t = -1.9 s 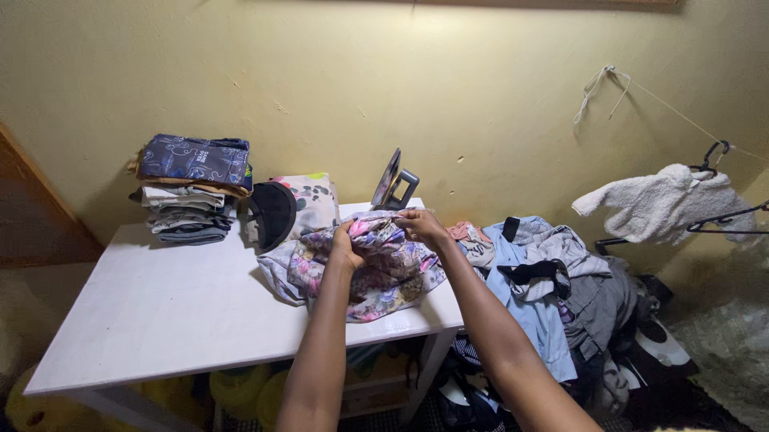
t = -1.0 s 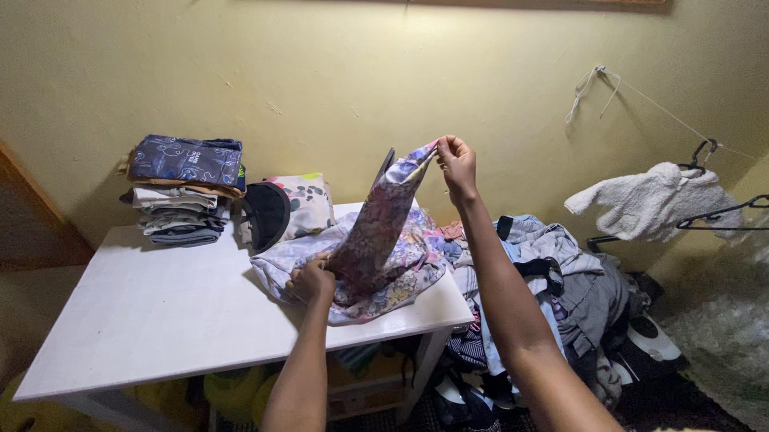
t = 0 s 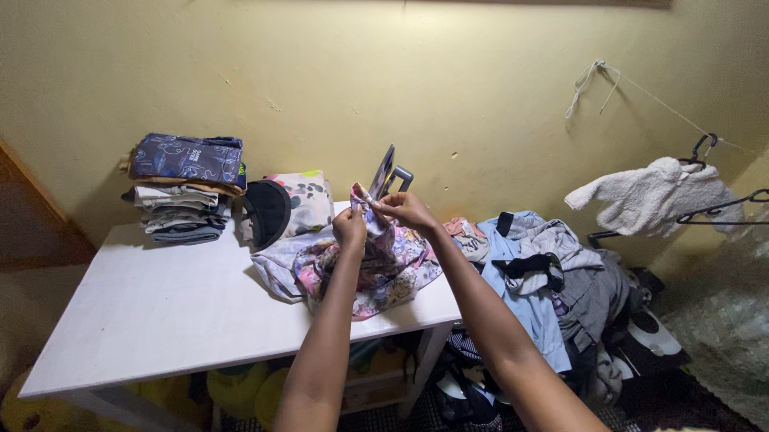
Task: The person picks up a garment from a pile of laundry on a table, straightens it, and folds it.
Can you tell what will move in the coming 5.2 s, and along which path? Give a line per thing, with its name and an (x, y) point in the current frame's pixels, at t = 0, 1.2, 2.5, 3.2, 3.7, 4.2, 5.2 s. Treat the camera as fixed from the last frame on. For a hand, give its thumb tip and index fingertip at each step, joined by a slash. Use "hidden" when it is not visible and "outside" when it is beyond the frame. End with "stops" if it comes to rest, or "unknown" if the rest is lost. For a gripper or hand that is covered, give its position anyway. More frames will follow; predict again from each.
left hand: (358, 207)/(360, 222) (359, 199)/(371, 202) (352, 207)/(351, 225) (386, 221)/(384, 209) (377, 217)/(379, 212) (352, 229)/(353, 227) (372, 210)/(377, 225)
right hand: (379, 207)/(381, 212) (378, 221)/(380, 211) (387, 231)/(391, 232) (383, 211)/(389, 203) (384, 213)/(384, 222) (409, 196)/(406, 196) (402, 203)/(392, 197)

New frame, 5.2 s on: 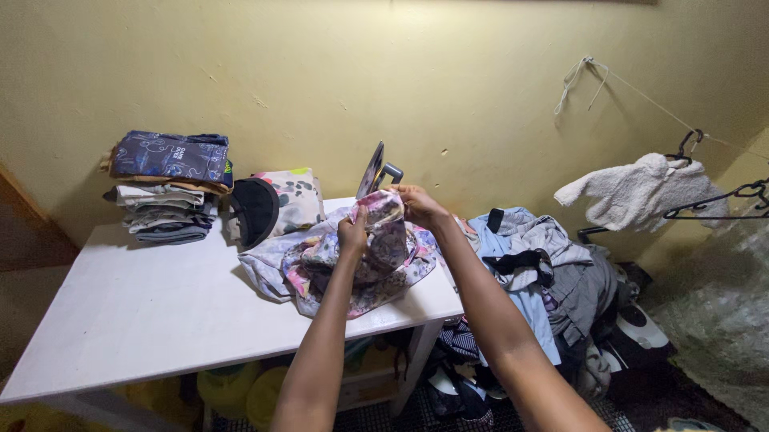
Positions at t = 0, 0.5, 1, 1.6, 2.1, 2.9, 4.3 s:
left hand: (364, 206)/(368, 221) (357, 205)/(358, 220) (355, 227)/(359, 227) (362, 263)/(355, 253) (369, 260)/(362, 261) (309, 245)/(296, 247) (324, 203)/(325, 207)
right hand: (394, 199)/(383, 193) (377, 221)/(376, 210) (383, 223)/(385, 220) (387, 252)/(390, 247) (378, 246)/(380, 244) (443, 209)/(445, 215) (388, 178)/(401, 178)

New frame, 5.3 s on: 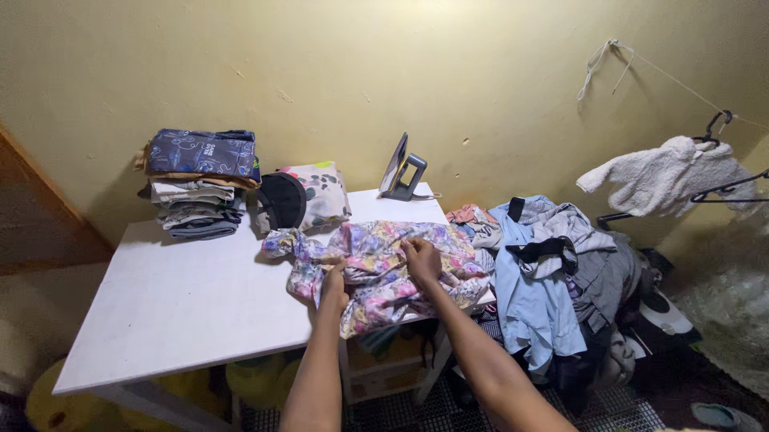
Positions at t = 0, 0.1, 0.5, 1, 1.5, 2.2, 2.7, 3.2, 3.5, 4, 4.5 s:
purple floral garment: (379, 269) (380, 271) (373, 260) (373, 242) (377, 244) (391, 237) (392, 238) (408, 228) (384, 225) (385, 242) (387, 240)
left hand: (344, 254)/(351, 255) (331, 256)/(342, 258) (334, 189)/(347, 192) (351, 177)/(343, 177) (363, 172)/(360, 190) (401, 172)/(396, 173) (372, 157)/(376, 177) (386, 236)/(379, 230) (329, 188)/(318, 170) (386, 187)/(380, 192) (363, 167)/(375, 165)
right hand: (404, 244)/(409, 245) (410, 239)/(415, 243) (380, 217)/(382, 219) (408, 161)/(407, 169) (400, 174)/(410, 185) (425, 149)/(416, 157) (395, 174)/(402, 175) (470, 105)/(469, 113) (466, 121)/(461, 131) (425, 165)/(428, 168) (413, 199)/(419, 190)

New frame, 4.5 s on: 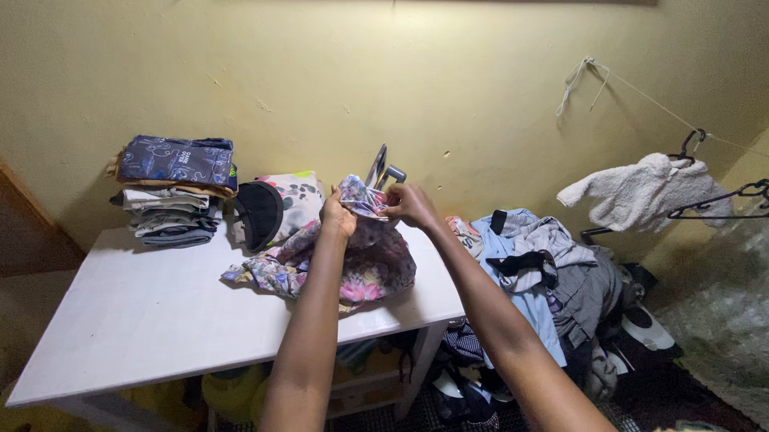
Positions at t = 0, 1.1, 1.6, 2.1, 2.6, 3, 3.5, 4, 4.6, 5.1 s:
purple floral garment: (357, 256) (355, 258) (345, 264) (347, 266) (331, 261) (333, 264) (331, 261) (338, 261) (346, 262) (353, 261)
left hand: (334, 182)/(347, 180) (330, 194)/(344, 192) (313, 240)/(314, 237) (330, 219)/(311, 206) (340, 278)/(329, 270) (327, 267)/(327, 269) (331, 258)/(334, 264) (334, 255)/(335, 270) (342, 217)/(350, 223) (349, 220)/(350, 218)
right hand: (381, 215)/(388, 205) (377, 205)/(380, 197) (459, 124)/(448, 133) (360, 235)/(366, 233) (355, 272)/(353, 259) (357, 261)/(357, 266) (359, 257)/(357, 262) (360, 254)/(363, 266) (386, 204)/(388, 204) (374, 199)/(378, 196)

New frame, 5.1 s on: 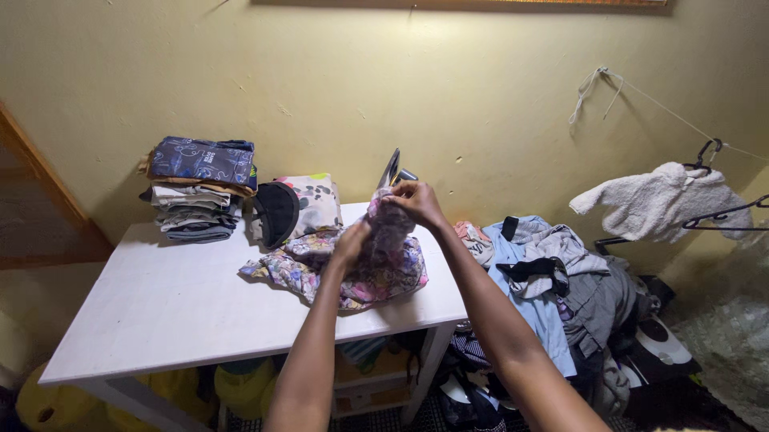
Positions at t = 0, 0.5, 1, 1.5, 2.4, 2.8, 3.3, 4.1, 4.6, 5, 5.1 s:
purple floral garment: (364, 259) (368, 250) (363, 267) (350, 263) (360, 263) (361, 263) (356, 259) (346, 263) stops
left hand: (362, 220)/(363, 218) (355, 218)/(341, 208) (374, 226)/(377, 233) (406, 279)/(396, 275) (378, 221)/(386, 235) (363, 206)/(376, 209) (350, 275)/(354, 270) (401, 256)/(392, 265) (357, 264)/(367, 263) stops
right hand: (388, 200)/(392, 197) (424, 153)/(433, 156) (409, 222)/(422, 223) (411, 258)/(424, 261) (408, 213)/(402, 218) (397, 207)/(398, 205) (440, 155)/(442, 159) (399, 229)/(404, 237) (392, 265)/(396, 270) (409, 258)/(400, 261) (407, 261)/(398, 263)

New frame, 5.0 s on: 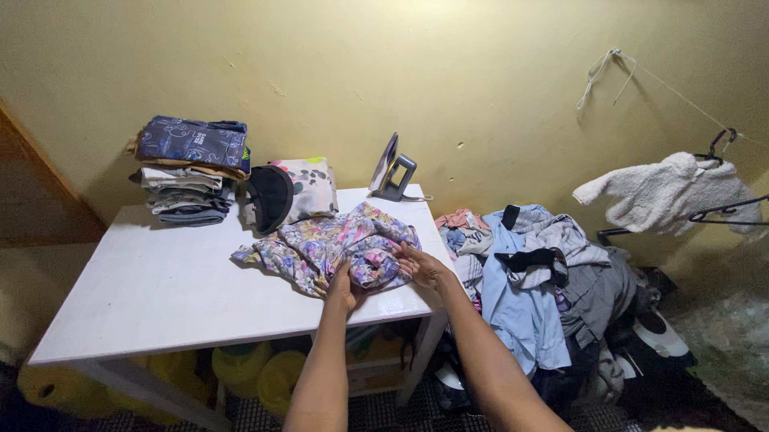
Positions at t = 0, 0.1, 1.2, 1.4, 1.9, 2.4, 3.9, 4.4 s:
left hand: (348, 255)/(356, 253) (349, 253)/(358, 253) (383, 259)/(375, 267) (364, 228)/(371, 237) (394, 224)/(390, 223) (381, 190)/(371, 196) (371, 212)/(365, 210) (364, 273)/(370, 265)
right hand: (402, 246)/(394, 249) (400, 249)/(391, 251) (408, 238)/(399, 240) (411, 240)/(411, 245) (407, 185)/(405, 194) (413, 169)/(406, 176) (403, 196)/(402, 205) (387, 246)/(386, 250)

